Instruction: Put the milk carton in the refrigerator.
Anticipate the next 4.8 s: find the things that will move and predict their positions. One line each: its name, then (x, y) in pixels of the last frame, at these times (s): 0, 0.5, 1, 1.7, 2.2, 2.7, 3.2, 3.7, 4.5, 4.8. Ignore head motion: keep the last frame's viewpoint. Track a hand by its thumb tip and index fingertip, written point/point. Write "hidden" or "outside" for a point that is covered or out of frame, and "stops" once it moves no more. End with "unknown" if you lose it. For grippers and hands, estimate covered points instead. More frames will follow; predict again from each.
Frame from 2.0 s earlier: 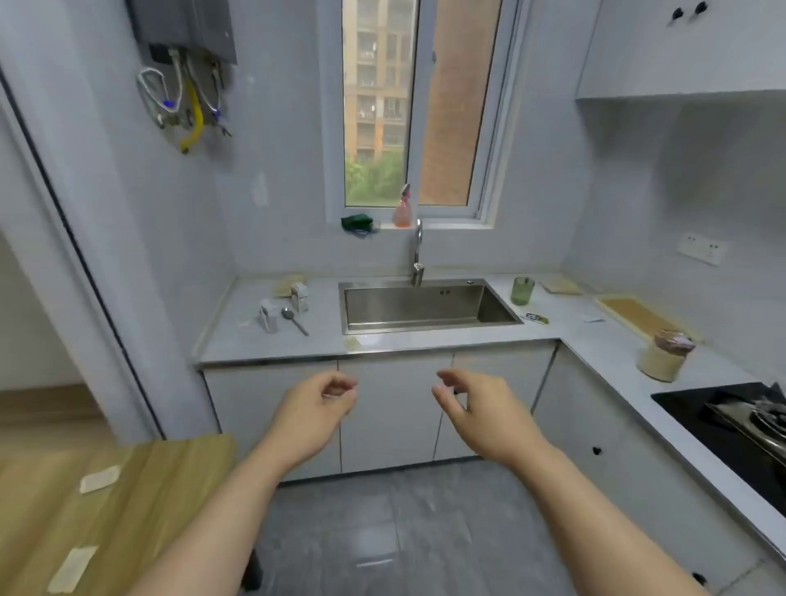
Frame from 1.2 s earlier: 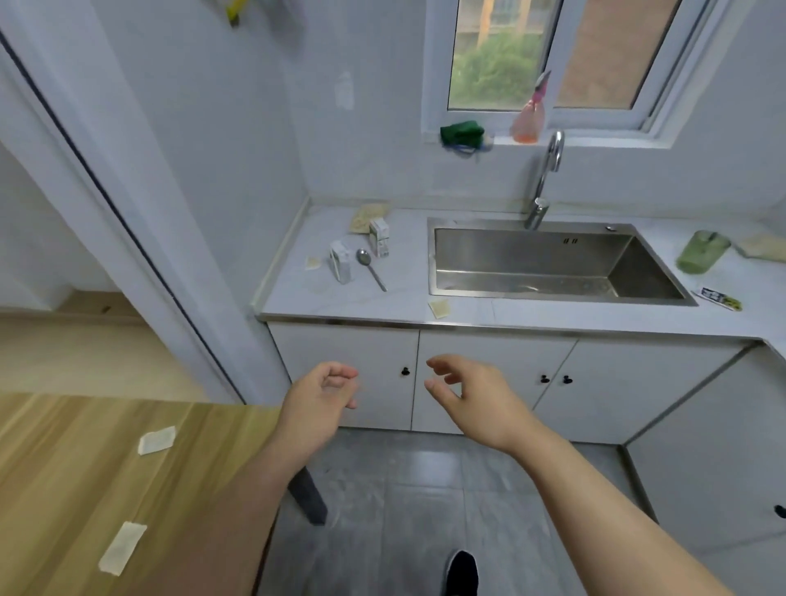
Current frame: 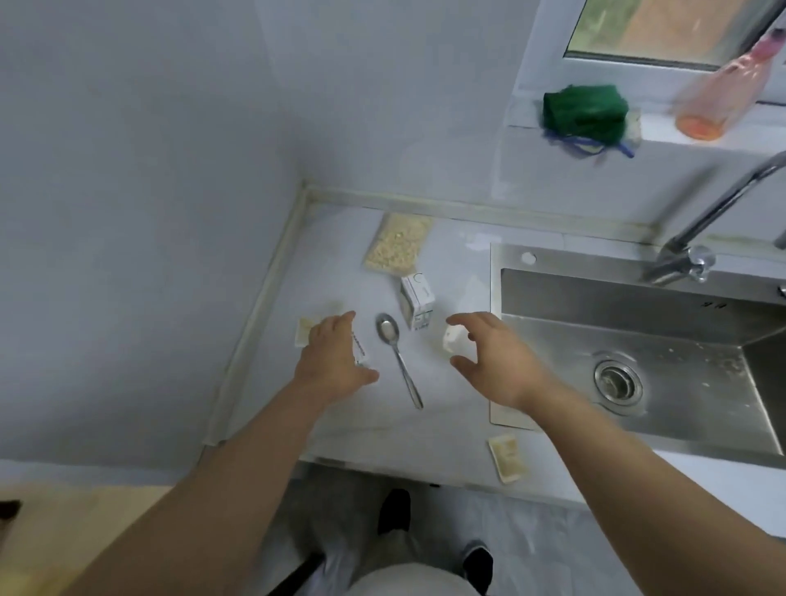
small white milk carton: (357, 350) (351, 347) (351, 327) (383, 290) (525, 302) (752, 419) outside hidden hidden hidden
small white milk carton: (416, 301) (416, 301) (415, 302) (452, 272) (570, 310) outside outside hidden hidden hidden
left hand: (379, 374)/(350, 311) (369, 366)/(345, 324) (378, 352)/(347, 302) (409, 325)/(388, 265) (550, 341)/(559, 260) outside outside unknown
right hand: (455, 357)/(449, 319) (477, 323)/(466, 285) (434, 315)/(409, 268) (449, 301)/(447, 242) (568, 343)/(579, 265) (782, 481)/outside outside unknown

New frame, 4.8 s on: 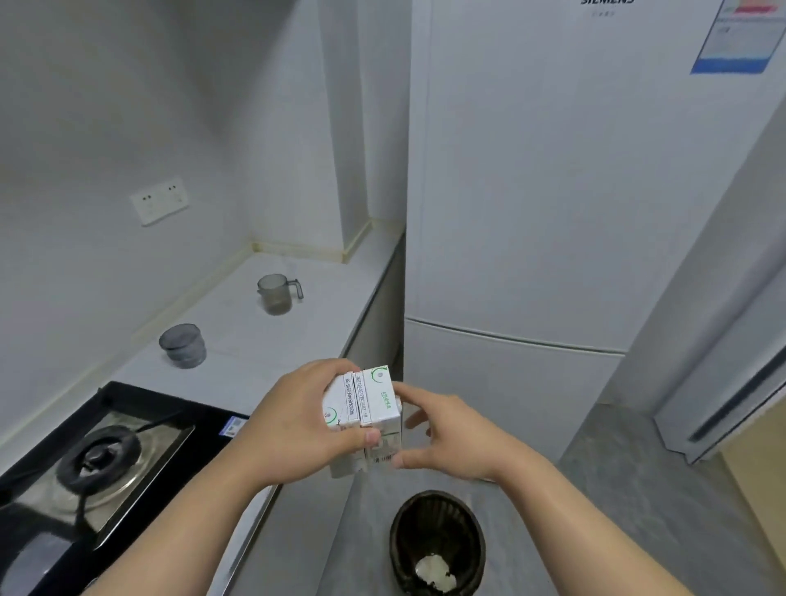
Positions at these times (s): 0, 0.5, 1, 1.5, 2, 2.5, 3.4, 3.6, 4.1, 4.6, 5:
small white milk carton: (344, 413) (340, 282) (339, 241) (327, 216) (345, 210) (386, 209) (439, 227) (452, 220) (509, 119) (511, 139) (510, 117)
small white milk carton: (381, 408) (363, 275) (357, 235) (346, 210) (362, 204) (404, 205) (461, 222) (478, 218) (540, 178) (543, 130) (552, 123)
white upper refrigerator door: (559, 178) (559, 178) (557, 194) (550, 182) (580, 182) (652, 214) outside stops
left hand: (376, 438)/(366, 384) (362, 289)/(348, 265) (355, 246)/(348, 224) (346, 218)/(334, 199) (362, 210)/(351, 191) (405, 211)/(398, 189) (458, 230)/(466, 205) (472, 228)/(483, 202) (527, 134)/(520, 96) (531, 117)/(518, 102) (520, 122)/(497, 113)
right hand: (392, 462)/(383, 380) (407, 270)/(396, 248) (409, 230)/(405, 217) (400, 232)/(398, 218) (389, 282)/(387, 273) (429, 305)/(430, 298) (447, 243)/(486, 199) (457, 245)/(483, 203) (514, 185)/(559, 177) (526, 138)/(562, 126) (533, 131)/(570, 118)

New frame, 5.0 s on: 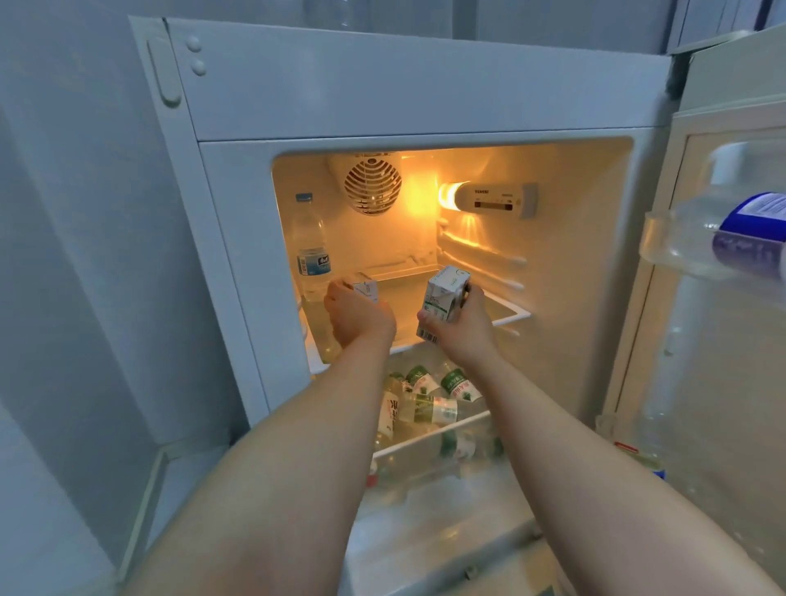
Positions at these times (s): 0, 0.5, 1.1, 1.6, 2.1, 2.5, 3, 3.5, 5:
small white milk carton: (366, 291) (347, 298) (351, 296) (350, 304) (350, 304) (350, 304) (350, 304) (350, 304) hidden
small white milk carton: (443, 300) (395, 298) (376, 293) (379, 300) (379, 300) (379, 300) (379, 300) (379, 300) hidden
white upper refrigerator door: (712, 344) (712, 344) (712, 344) (712, 344) (712, 344) (712, 344) (712, 344) hidden (510, 426)
left hand: (384, 296)/(343, 287) (358, 315)/(340, 300) (360, 313)/(341, 305) (395, 336)/(381, 298) (495, 594)/(509, 566) outside unknown
right hand: (418, 313)/(454, 283) (382, 312)/(393, 290) (381, 309)/(377, 301) (442, 305)/(439, 288) (601, 580)/(573, 519) outside unknown

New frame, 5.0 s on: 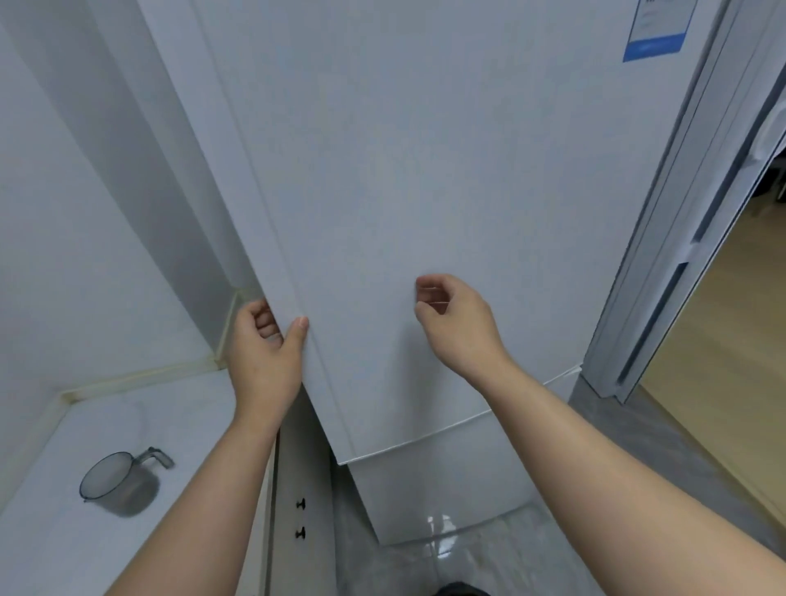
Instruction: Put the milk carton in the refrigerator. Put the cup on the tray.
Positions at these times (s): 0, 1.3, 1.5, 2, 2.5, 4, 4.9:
white upper refrigerator door: (430, 197) (376, 269) (376, 269) (376, 269) (376, 269) hidden hidden
grey ribbed mug with handle: (120, 484) (120, 484) (120, 484) (120, 484) (120, 484) (84, 483) outside
left hand: (301, 317)/(277, 302) (315, 443)/(309, 435) (297, 498)/(289, 488) outside outside outside outside
right hand: (425, 304)/(417, 283) (323, 381)/(314, 380) (304, 441)/(296, 443) outside outside (120, 476)/(117, 475) outside

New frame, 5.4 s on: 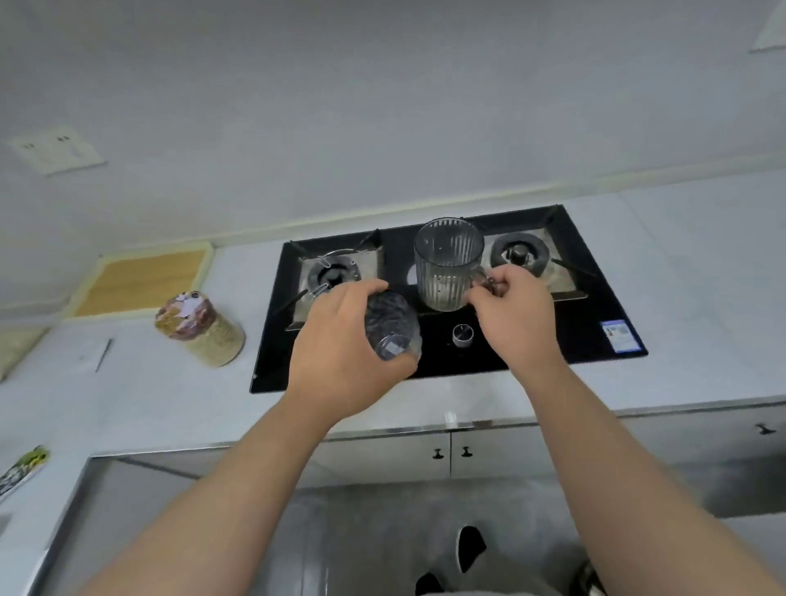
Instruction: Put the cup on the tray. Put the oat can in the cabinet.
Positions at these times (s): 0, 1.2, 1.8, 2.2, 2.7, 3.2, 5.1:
blue-grey textured glass cup: (392, 328) outside outside (20, 374) outside (45, 418) hidden
grey ribbed mug with handle: (448, 263) (9, 312) (17, 302) (72, 298) (96, 306) (120, 331) hidden
left hand: (417, 354)/(388, 284) outside outside outside outside (27, 427)/(14, 391) outside
right hand: (474, 288)/(477, 291) outside/(9, 338) outside/(20, 325) (50, 302)/(65, 319) (81, 309)/(86, 322) (104, 333)/(111, 344) (81, 329)/(81, 295)

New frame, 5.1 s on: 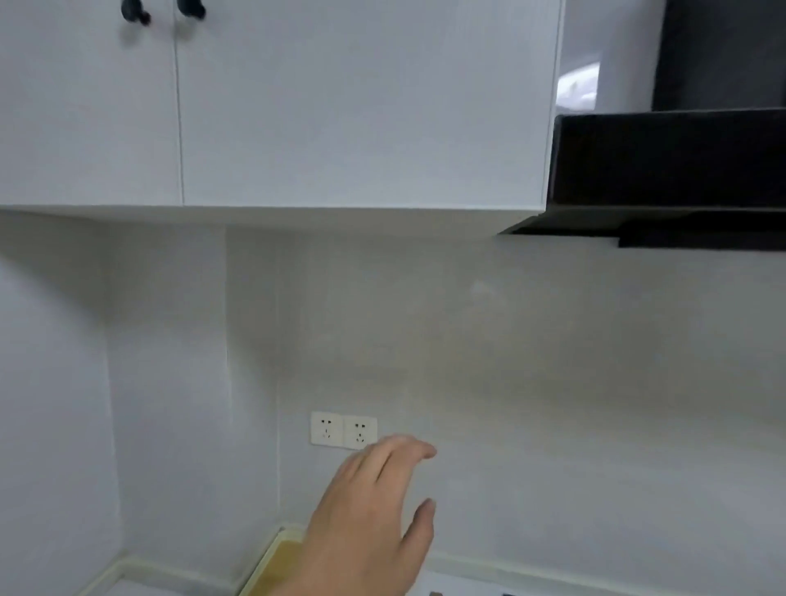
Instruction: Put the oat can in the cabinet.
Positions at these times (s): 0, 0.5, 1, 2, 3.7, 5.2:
clear oat can with cartoon lid: hidden (445, 452) (356, 370) (319, 392) outside (428, 158)
white cabinet door with black knob: (366, 98) (366, 98) outside outside outside outside
left hand: (433, 514)/(438, 459) (410, 200)/(408, 150) (262, 224)/(265, 129) (202, 174)/(127, 126) unknown
right hand: outside (422, 421)/(426, 341) (307, 322)/(318, 259) (246, 338)/(275, 268) (3, 447)/(63, 412) (379, 126)/(413, 124)

